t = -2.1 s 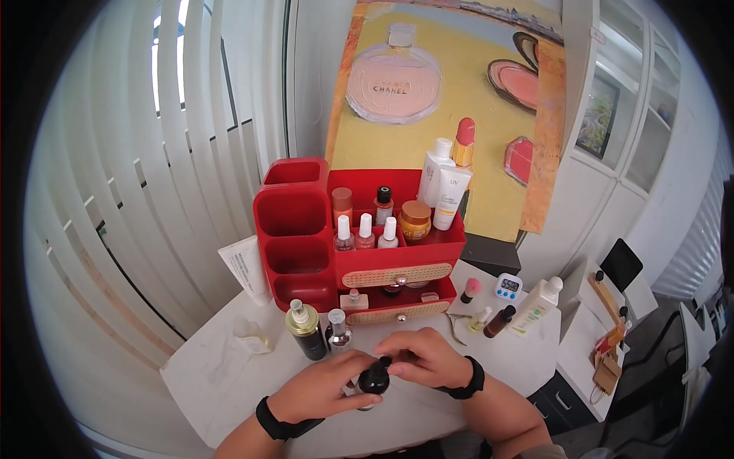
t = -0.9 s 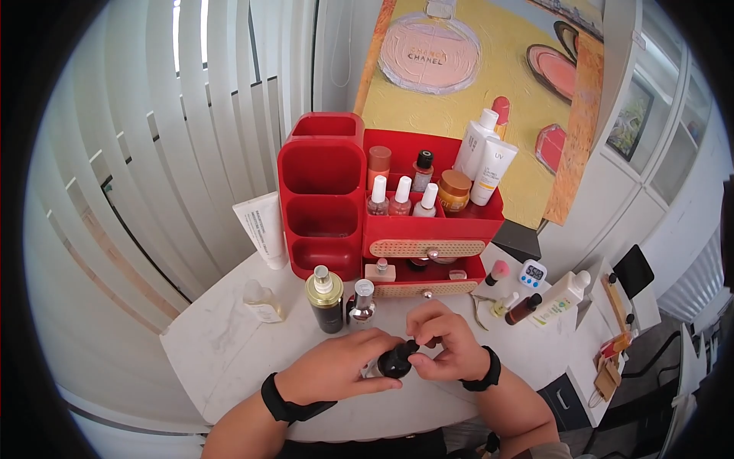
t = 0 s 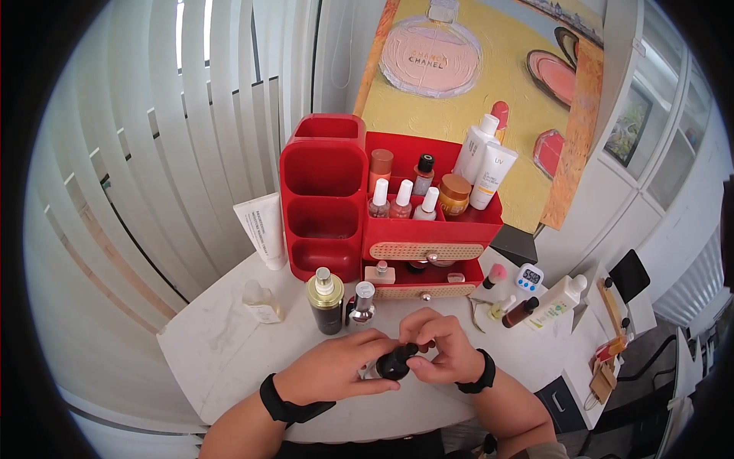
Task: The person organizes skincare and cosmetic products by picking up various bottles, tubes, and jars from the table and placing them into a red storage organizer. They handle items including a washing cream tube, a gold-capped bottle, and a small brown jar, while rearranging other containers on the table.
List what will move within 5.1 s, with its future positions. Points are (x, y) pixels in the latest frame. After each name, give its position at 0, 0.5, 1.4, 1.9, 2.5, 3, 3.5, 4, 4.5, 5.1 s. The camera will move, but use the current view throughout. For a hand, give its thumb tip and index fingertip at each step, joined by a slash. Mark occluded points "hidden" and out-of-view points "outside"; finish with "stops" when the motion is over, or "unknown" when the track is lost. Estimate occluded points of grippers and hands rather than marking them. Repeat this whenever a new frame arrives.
left hand: (396, 391)/(397, 350) (396, 391)/(396, 352) (397, 388)/(397, 352) (396, 387)/(396, 342) (389, 386)/(383, 341) (390, 386)/(386, 341) (390, 386)/(386, 338) (389, 386)/(387, 333) (392, 386)/(391, 335) (392, 385)/(394, 338)
right hand: (405, 365)/(418, 344) (406, 364)/(412, 343) (405, 362)/(410, 345) (403, 360)/(405, 340) (408, 357)/(412, 339) (408, 356)/(399, 335) stops

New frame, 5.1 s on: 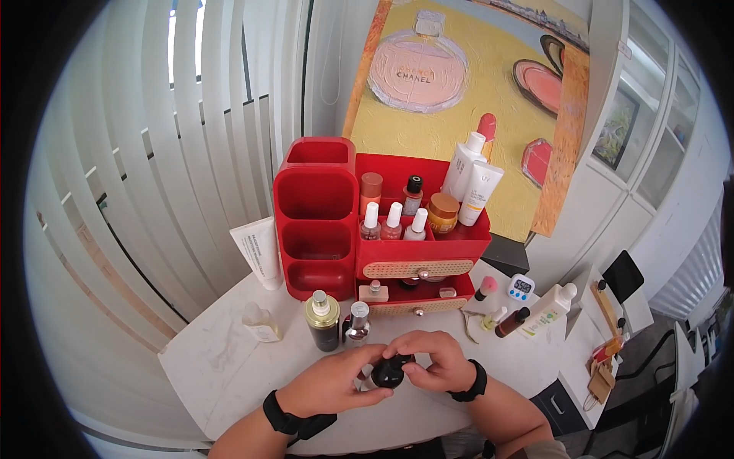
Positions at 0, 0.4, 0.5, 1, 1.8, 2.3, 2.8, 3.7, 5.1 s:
dark spray bottle with white label and black cap: (384, 376) (385, 375) (386, 375) (384, 376) (378, 377) (381, 374) (407, 370) (434, 176) (377, 175)
left hand: (390, 397)/(389, 353) (392, 397)/(390, 355) (393, 396)/(390, 354) (389, 400)/(383, 358) (388, 398)/(391, 359) (390, 394)/(389, 358) (386, 382)/(386, 363) (387, 386)/(393, 382) (391, 390)/(396, 385)
right hand: (400, 367)/(393, 346) (402, 366)/(399, 351) (402, 366)/(402, 352) (399, 372)/(407, 359) (399, 376)/(406, 361) (385, 386)/(388, 351) (409, 366)/(416, 347) (456, 125)/(478, 108) (381, 148)/(388, 134)

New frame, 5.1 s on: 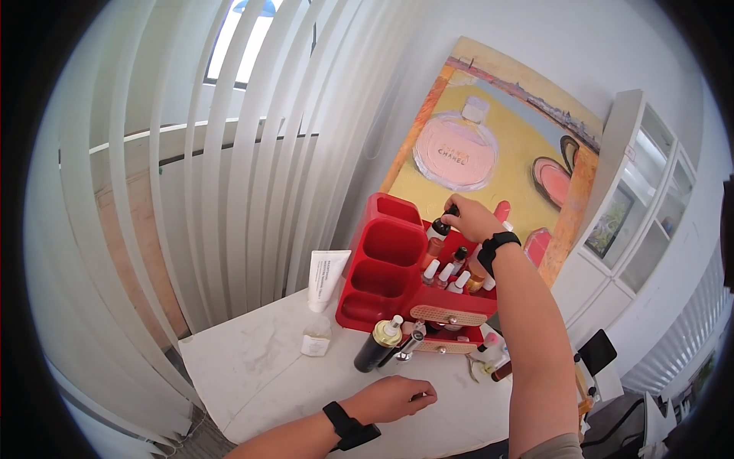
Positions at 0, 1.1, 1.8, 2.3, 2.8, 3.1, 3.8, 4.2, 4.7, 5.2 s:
dark spray bottle with white label and black cap: (436, 239) (507, 279) (510, 275) (471, 222) (460, 241) (454, 247) (449, 252) (449, 254) (451, 253) (459, 241)
right hand: (445, 219)/(450, 209) (521, 265)/(522, 254) (528, 262)/(530, 251) (493, 206)/(495, 193) (476, 219)/(477, 207) (465, 228)/(466, 215) (456, 238)/(459, 226) (452, 241)/(462, 230) (457, 238)/(468, 232) (469, 220)/(479, 217)

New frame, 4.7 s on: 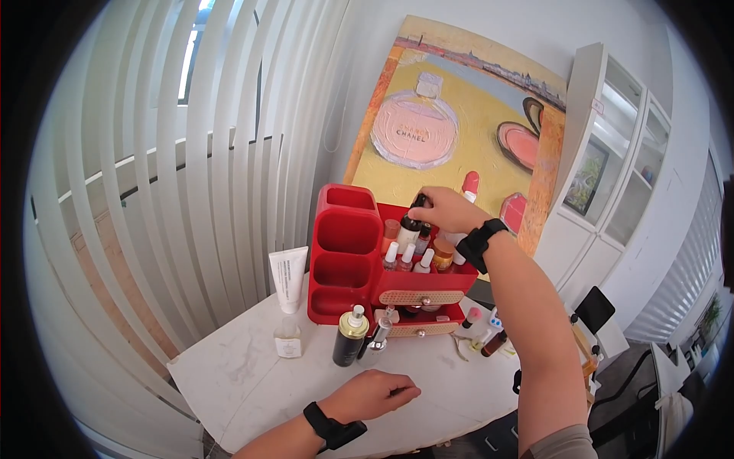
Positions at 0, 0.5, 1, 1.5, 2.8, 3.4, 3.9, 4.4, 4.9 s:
dark spray bottle with white label and black cap: (409, 233) (414, 219) (481, 187) (487, 247) (413, 219) (411, 232) (408, 235) hidden hidden
right hand: (412, 216)/(426, 208) (421, 196)/(434, 191) (499, 164)/(502, 155) (505, 222)/(515, 216) (413, 192)/(431, 191) (414, 210)/(425, 205) (410, 217)/(423, 212) (394, 228)/(394, 214) (393, 232)/(395, 223)

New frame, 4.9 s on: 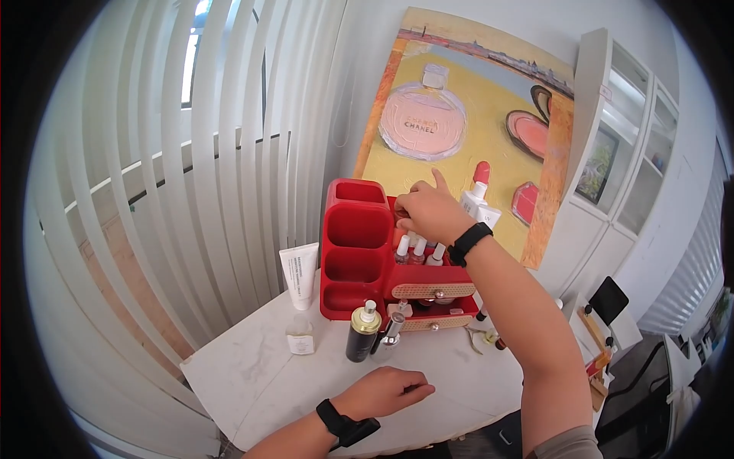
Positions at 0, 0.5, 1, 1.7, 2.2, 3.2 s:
right hand: (403, 226)/(405, 216) (402, 231)/(407, 220) (402, 230)/(407, 219) (409, 203)/(411, 185) (520, 288)/(533, 288) (528, 339)/(534, 322)

